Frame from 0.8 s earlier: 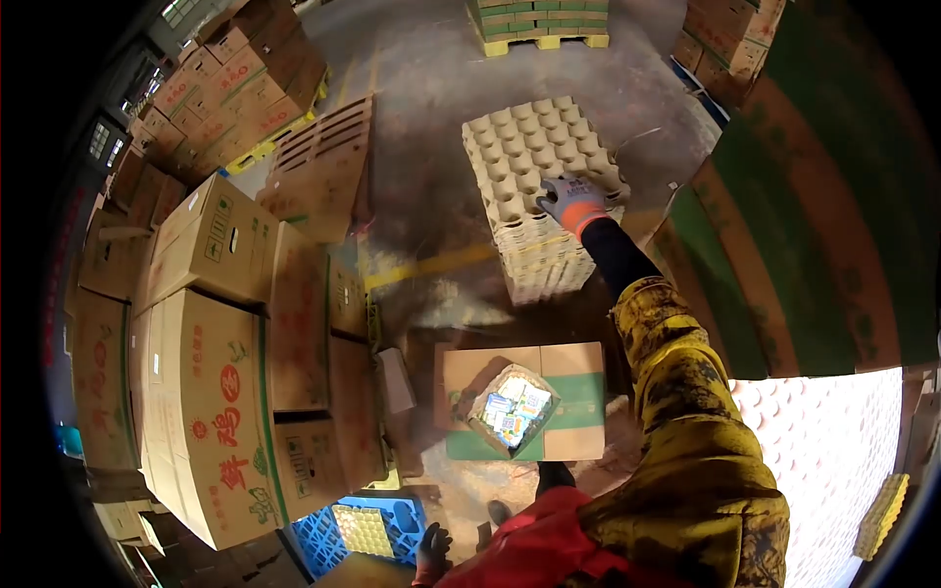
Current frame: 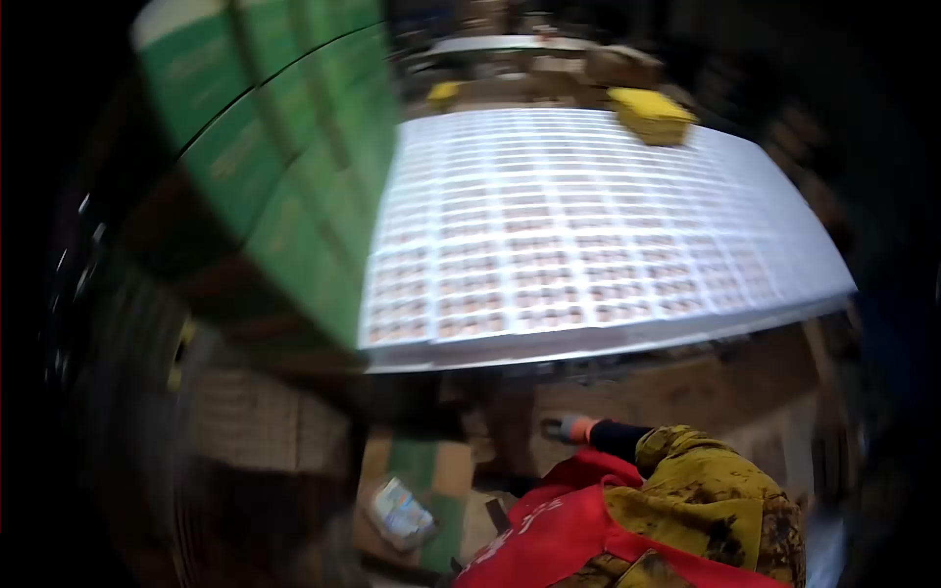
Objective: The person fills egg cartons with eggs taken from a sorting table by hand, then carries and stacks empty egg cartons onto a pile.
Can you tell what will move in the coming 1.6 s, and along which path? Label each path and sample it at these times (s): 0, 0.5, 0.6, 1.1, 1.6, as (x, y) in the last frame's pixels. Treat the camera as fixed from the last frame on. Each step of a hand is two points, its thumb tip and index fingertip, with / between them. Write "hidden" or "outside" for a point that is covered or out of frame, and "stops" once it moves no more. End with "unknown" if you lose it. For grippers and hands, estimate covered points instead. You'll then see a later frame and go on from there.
left hand: (425, 531)/(424, 528) (582, 427)/(577, 419) (685, 411)/(679, 411) (799, 375)/(795, 372) (869, 334)/(867, 332)
right hand: (538, 442)/(534, 433) (746, 472)/(742, 473) (738, 524)/(737, 525) (821, 443)/(817, 442) (812, 477)/(810, 479)

